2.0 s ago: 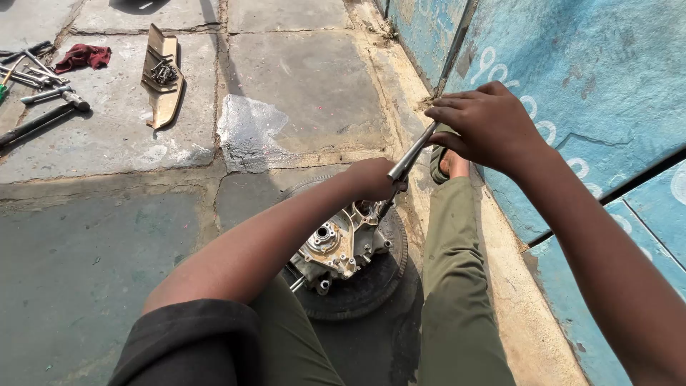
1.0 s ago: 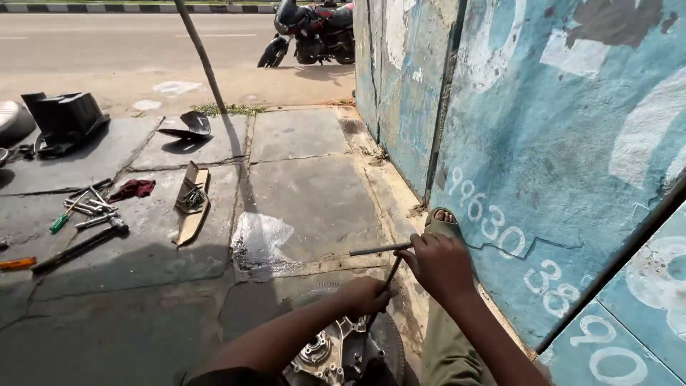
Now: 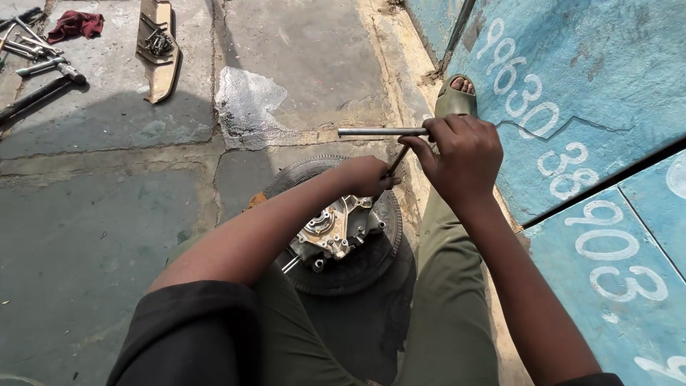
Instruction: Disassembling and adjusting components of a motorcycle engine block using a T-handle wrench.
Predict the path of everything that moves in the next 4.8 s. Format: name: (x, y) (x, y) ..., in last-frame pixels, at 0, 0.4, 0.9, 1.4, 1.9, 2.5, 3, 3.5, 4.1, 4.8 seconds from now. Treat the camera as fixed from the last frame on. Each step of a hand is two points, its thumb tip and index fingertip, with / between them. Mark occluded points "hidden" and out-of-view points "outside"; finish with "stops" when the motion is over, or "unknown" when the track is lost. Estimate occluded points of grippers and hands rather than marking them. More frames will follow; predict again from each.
steel T-handle socket wrench: (407, 139) (411, 126) (407, 130) (403, 123) (400, 119) (398, 143) (407, 144) (413, 133) (396, 126) (416, 134)
left hand: (400, 180)/(381, 184) (399, 179)/(386, 181) (359, 132)/(347, 129) (392, 98)/(369, 111) (397, 94)/(372, 101) (419, 114)/(397, 120) (413, 169)/(421, 167) (404, 151)/(390, 155) (361, 136)/(385, 134) (389, 138)/(388, 124)
right hand: (401, 139)/(426, 126) (400, 129)/(431, 138) (401, 130)/(425, 137) (405, 131)/(426, 143) (402, 153)/(406, 113) (394, 165)/(408, 120) (376, 152)/(384, 147) (388, 143)/(387, 128) (385, 132)/(376, 152) (387, 143)/(376, 148)

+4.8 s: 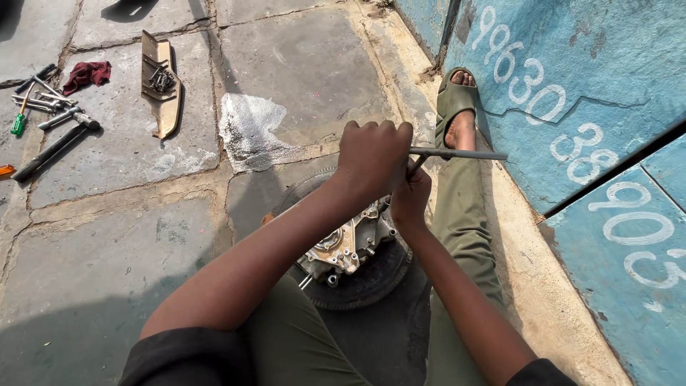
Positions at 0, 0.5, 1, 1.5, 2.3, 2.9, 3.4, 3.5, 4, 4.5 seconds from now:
steel T-handle socket wrench: (423, 153) (418, 154) (413, 149) (419, 158) (420, 161) (427, 164) (422, 161) (430, 166) (420, 162) (418, 156)
left hand: (395, 162)/(392, 149) (449, 173)/(405, 169) (449, 146)/(414, 159) (440, 152)/(430, 120) (415, 177)/(411, 96) (431, 180)/(430, 182) (442, 180)/(436, 178) (454, 178)/(473, 148) (431, 159)/(378, 85) (422, 158)/(460, 88)
right hand: (395, 164)/(385, 170) (386, 168)/(397, 153) (383, 169)/(393, 153) (373, 186)/(389, 171) (383, 180)/(381, 181) (388, 194)/(387, 199) (386, 193)/(386, 202) (377, 199)/(388, 187) (378, 195)/(382, 185) (382, 187)/(384, 205)

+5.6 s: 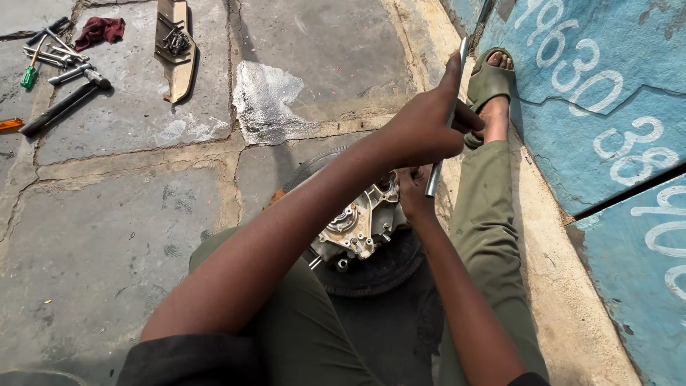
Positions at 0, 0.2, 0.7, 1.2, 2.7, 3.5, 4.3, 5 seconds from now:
steel T-handle socket wrench: (446, 123) (449, 117) (453, 133) (468, 120) (455, 111) (440, 110) (445, 107) (449, 110)
left hand: (449, 140)/(452, 47) (464, 138)/(461, 46) (449, 118)/(438, 109) (486, 172)/(448, 138) (419, 111)/(417, 109) (394, 91)/(390, 83) (396, 81)/(396, 76) (392, 78)/(396, 78)
right hand: (398, 167)/(400, 179) (402, 166)/(404, 180) (434, 130)/(442, 116) (461, 6)/(480, 28) (482, 31)/(492, 42) (489, 38)/(496, 51) (508, 44)/(508, 61) (531, 64)/(526, 84)

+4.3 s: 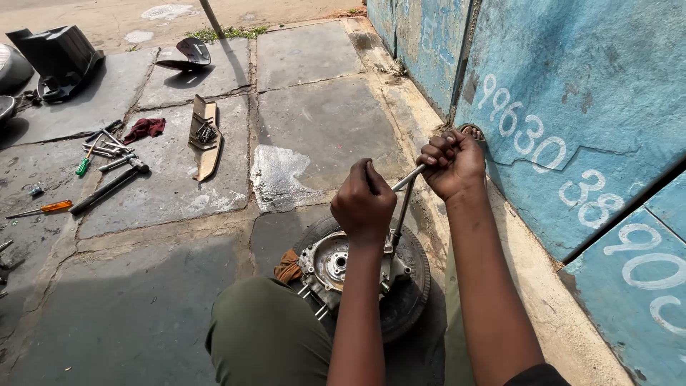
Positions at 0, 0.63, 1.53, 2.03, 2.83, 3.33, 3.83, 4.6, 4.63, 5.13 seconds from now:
steel T-handle socket wrench: (411, 179) (415, 181) (416, 170) (457, 187) (434, 168) (424, 185) (421, 183) (431, 193) (428, 192) (429, 185)
left hand: (367, 164)/(367, 161) (367, 162)/(371, 162) (370, 168)/(388, 167) (450, 193)/(449, 193) (439, 162)/(437, 172) (426, 176)/(424, 188) (428, 178)/(423, 188) (445, 183)/(434, 186) (445, 184)/(435, 184) (422, 238)/(434, 214)
right hand: (454, 131)/(455, 143) (472, 144)/(470, 158) (452, 232)/(436, 232) (393, 307)/(411, 292) (409, 268)/(414, 271) (402, 267)/(407, 270) (403, 262)/(402, 269) (472, 152)/(470, 140) (452, 163)/(453, 153) (427, 198)/(420, 176)

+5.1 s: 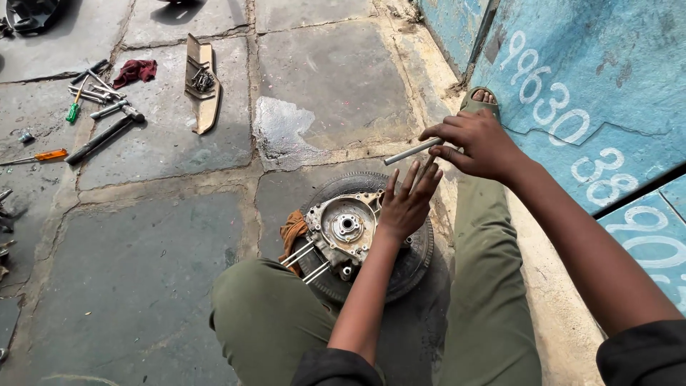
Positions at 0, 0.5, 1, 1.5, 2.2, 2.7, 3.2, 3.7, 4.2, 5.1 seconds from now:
steel T-handle socket wrench: (434, 145) (430, 156) (426, 163) (425, 168) (424, 164) (430, 153) (418, 165) (421, 179) (413, 174) (429, 163)
left hand: (422, 195)/(435, 172) (386, 204)/(375, 203) (394, 236)/(364, 199) (390, 236)/(352, 213) (389, 234)/(357, 215) (389, 231)/(357, 212) (397, 233)/(373, 199) (396, 225)/(376, 206) (396, 227)/(373, 210) (395, 236)/(380, 210)
right hand: (430, 157)/(425, 135) (421, 162)/(446, 152) (414, 169)/(446, 155) (414, 176)/(451, 160) (411, 170)/(446, 153) (423, 157)/(447, 145) (400, 166)/(434, 152) (408, 194)/(437, 171) (404, 183)/(433, 164) (422, 160)/(433, 158)

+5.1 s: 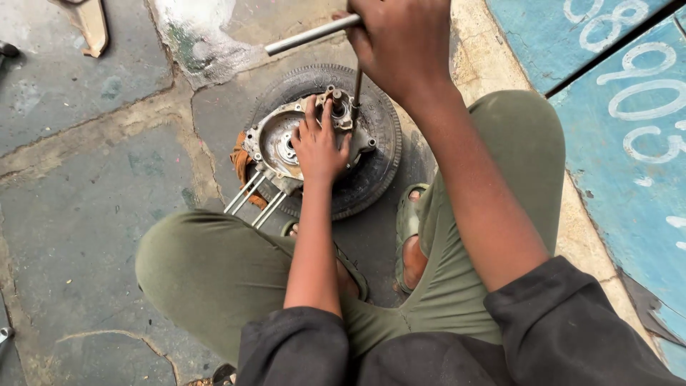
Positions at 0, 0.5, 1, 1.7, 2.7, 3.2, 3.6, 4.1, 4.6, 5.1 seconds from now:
steel T-handle socket wrench: (358, 30) (366, 40) (374, 50) (319, 75) (316, 93) (307, 79) (316, 79) stops
left hand: (349, 133)/(326, 105) (327, 151)/(321, 131) (324, 155)/(316, 131) (326, 158)/(318, 131) (331, 165)/(321, 140) (330, 159)/(317, 132) (334, 159)/(323, 133) stops

